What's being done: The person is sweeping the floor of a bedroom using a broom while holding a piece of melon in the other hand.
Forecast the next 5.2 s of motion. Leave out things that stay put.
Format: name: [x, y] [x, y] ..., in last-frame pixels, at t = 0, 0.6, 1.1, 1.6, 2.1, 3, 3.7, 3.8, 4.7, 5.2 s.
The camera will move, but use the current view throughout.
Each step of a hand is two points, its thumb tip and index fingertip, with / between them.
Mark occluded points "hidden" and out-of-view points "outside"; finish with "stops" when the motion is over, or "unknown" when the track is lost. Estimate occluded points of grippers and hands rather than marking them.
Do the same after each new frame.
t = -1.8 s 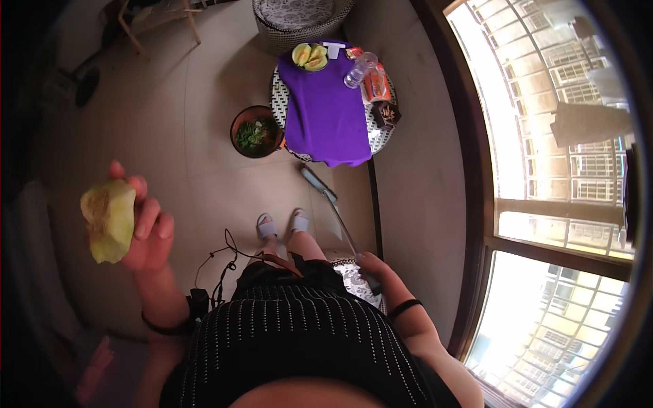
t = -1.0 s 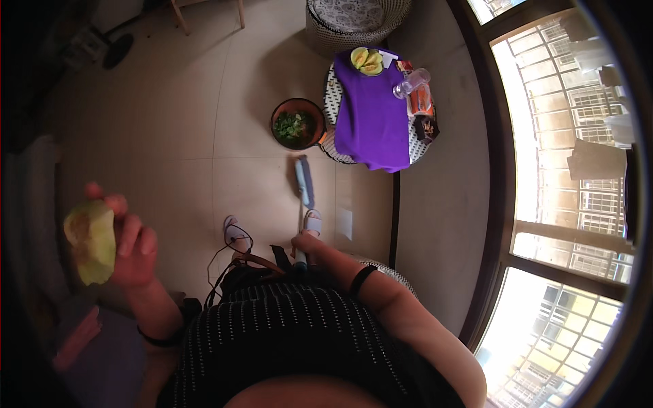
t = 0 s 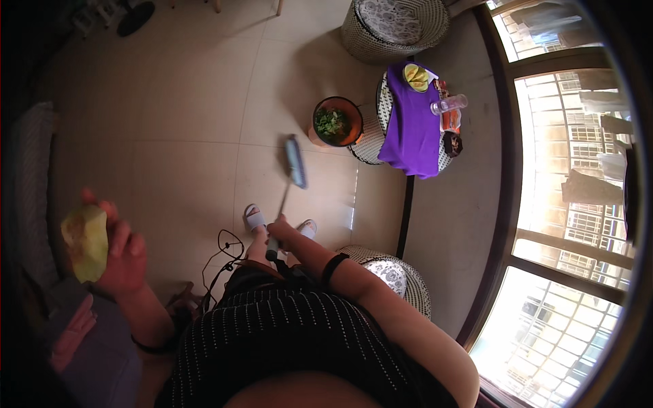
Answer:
light blue broom with metal handle: [285, 198] [311, 220] [240, 198] [312, 240] [258, 257] [220, 266] [149, 236] [144, 228] [267, 350] [215, 309]
bitten piece of green melon: [86, 242] [70, 253] [86, 300] [115, 369] [56, 308] [33, 268] [31, 266] [31, 265] [98, 381] hidden
left hand: [76, 249]/[90, 186] [61, 260]/[66, 203] [74, 307]/[76, 254] [107, 376]/[93, 332] [51, 310]/[48, 277] [28, 269]/[32, 238] [31, 267]/[33, 242] [32, 265]/[34, 240] [94, 379]/[106, 370] unknown
right hand: [273, 226]/[277, 219] [311, 250]/[311, 253] [265, 235]/[262, 234] [334, 276]/[331, 272] [254, 263]/[253, 266] [229, 313]/[230, 311] [140, 259]/[140, 258] [145, 255]/[146, 254] [251, 372]/[254, 367] [194, 311]/[195, 309]

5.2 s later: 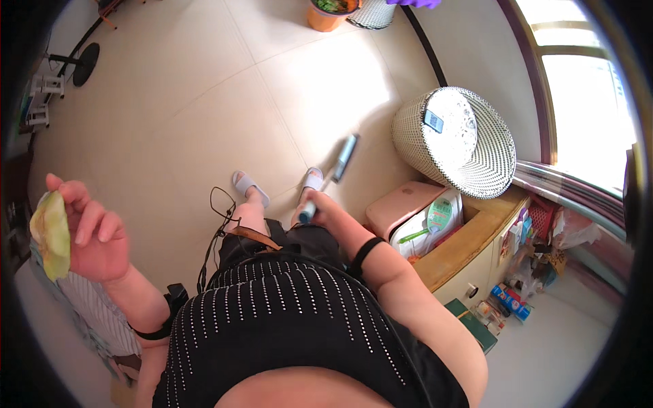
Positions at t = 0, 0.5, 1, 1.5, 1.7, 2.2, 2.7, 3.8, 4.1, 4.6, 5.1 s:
light blue broom with metal handle: [328, 180] [238, 140] [327, 210] [254, 172] [213, 166] [167, 170] [282, 249] [145, 151] [183, 117] [117, 140] [214, 75]
bitten piece of green melon: [51, 234] [31, 209] [29, 194] [30, 214] [25, 217] [22, 187] [25, 217] hidden hidden hidden hidden
left hand: [48, 240]/[56, 170] [33, 217]/[38, 172] [31, 209]/[39, 158] [31, 221]/[36, 177] [27, 222]/[29, 183] [24, 191]/[32, 162] [25, 223]/[33, 187] unknown
right hand: [306, 197]/[305, 197] [266, 183]/[266, 181] [319, 232]/[318, 235] [231, 175]/[230, 176] [183, 184]/[185, 184] [180, 218]/[182, 208] [257, 281]/[264, 274] [145, 197]/[160, 179] [171, 141]/[182, 133] [125, 171]/[136, 155] [209, 126]/[224, 106]

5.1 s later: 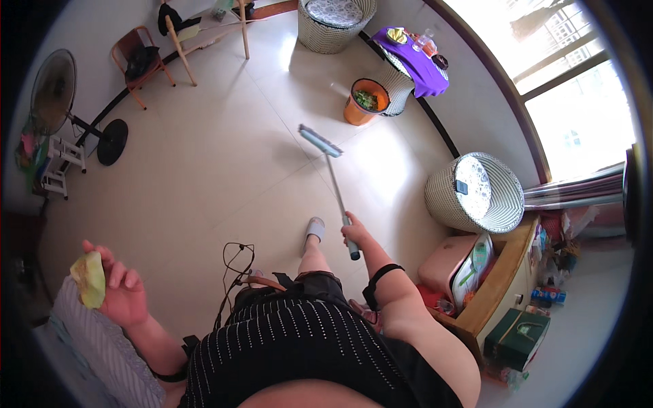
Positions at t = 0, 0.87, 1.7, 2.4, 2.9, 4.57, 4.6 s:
light blue broom with metal handle: [335, 186] [289, 170] [338, 97] [351, 92] [357, 85] [316, 97] [310, 100]
bitten piece of green melon: [89, 278] [211, 78] outside outside outside outside outside
left hand: [87, 290]/[88, 239] [208, 85]/[217, 58] outside outside outside outside outside
right hand: [344, 231]/[347, 212] [306, 195]/[300, 187] [365, 122]/[357, 116] [379, 113]/[371, 111] [386, 103]/[377, 101] [318, 107]/[319, 108] [310, 113]/[310, 115]

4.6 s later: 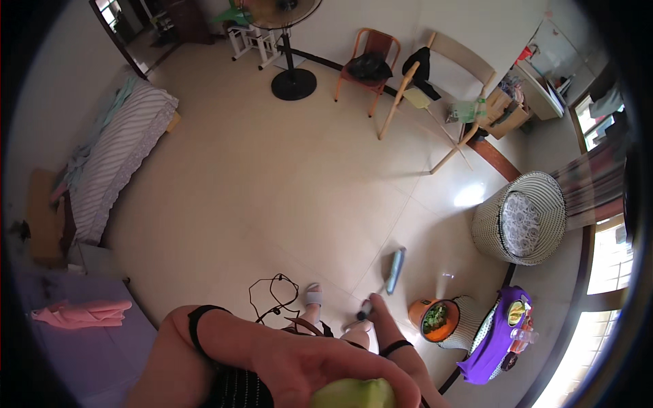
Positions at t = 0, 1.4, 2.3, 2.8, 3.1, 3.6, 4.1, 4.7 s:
light blue broom with metal handle: [385, 288] [336, 270] [397, 312] [313, 215] [337, 240] [354, 302] [308, 266] [329, 299]
bitten piece of green melon: [353, 394] [279, 404] [350, 306] [360, 363] outside [217, 323] [112, 384] hidden
left hand: [258, 385]/outside [222, 381]/[361, 387] [313, 324]/[369, 246] [302, 393]/[395, 293] [231, 403]/[338, 363] [170, 308]/[238, 254] [112, 387]/[91, 372] [187, 373]/[175, 378]
right hand: [370, 295]/[368, 295] [331, 290]/[330, 289] [388, 318]/[387, 318] [360, 315]/[357, 305] [369, 319]/[370, 309] [345, 306]/[343, 307] [327, 306]/[329, 295] [338, 319]/[339, 318]

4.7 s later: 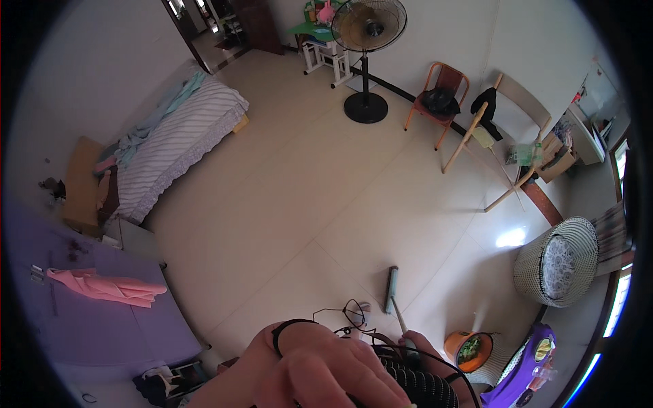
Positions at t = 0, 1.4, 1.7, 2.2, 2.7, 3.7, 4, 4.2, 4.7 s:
light blue broom with metal handle: [399, 316] [409, 318] [410, 313] [420, 323] [423, 323] [420, 324] [419, 321] [420, 321] [434, 329]
bitten piece of green melon: hidden [333, 264] [332, 260] [358, 261] [369, 255] [353, 244] [357, 240] [369, 241] [497, 278]
left hand: [381, 369]/[384, 374] [293, 259]/[332, 227] [291, 256]/[333, 222] [316, 255]/[360, 222] [336, 249]/[381, 218] [311, 237]/[359, 212] [317, 233]/[363, 209] [329, 232]/[375, 211] [481, 269]/[506, 250]
right hand: [403, 335]/[404, 335] [419, 339]/[418, 341] [422, 335]/[419, 337] [433, 347]/[427, 348] [425, 350]/[422, 349] [424, 351]/[421, 349] [423, 350]/[420, 348] [422, 350]/[418, 348] [436, 358]/[432, 355]

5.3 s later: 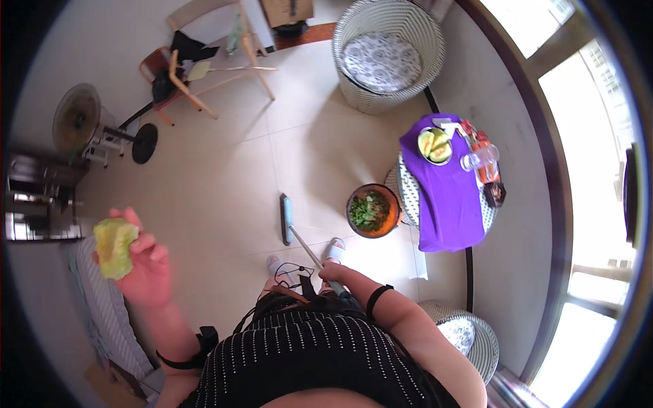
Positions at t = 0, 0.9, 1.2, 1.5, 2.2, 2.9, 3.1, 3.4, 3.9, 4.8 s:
light blue broom with metal handle: [306, 248] [317, 244] [318, 243] [319, 243] [321, 245] [323, 245] [324, 245] [324, 244] [318, 243] [382, 178]
bitten piece of green melon: [114, 247] [180, 157] [182, 158] [190, 158] [195, 163] [200, 169] [202, 171] [203, 171] [190, 181] [135, 239]
left hand: [100, 256]/[114, 210] [173, 156]/[203, 125] [173, 156]/[207, 128] [185, 158]/[212, 130] unknown
right hand: [320, 276]/[321, 273] [327, 279]/[327, 268] [328, 280]/[327, 269] [329, 280]/[328, 271] [331, 282]/[330, 271] [332, 280]/[331, 271] [333, 281]/[332, 271] [334, 281]/[333, 271] [325, 274]/[323, 268] [372, 214]/[382, 200]

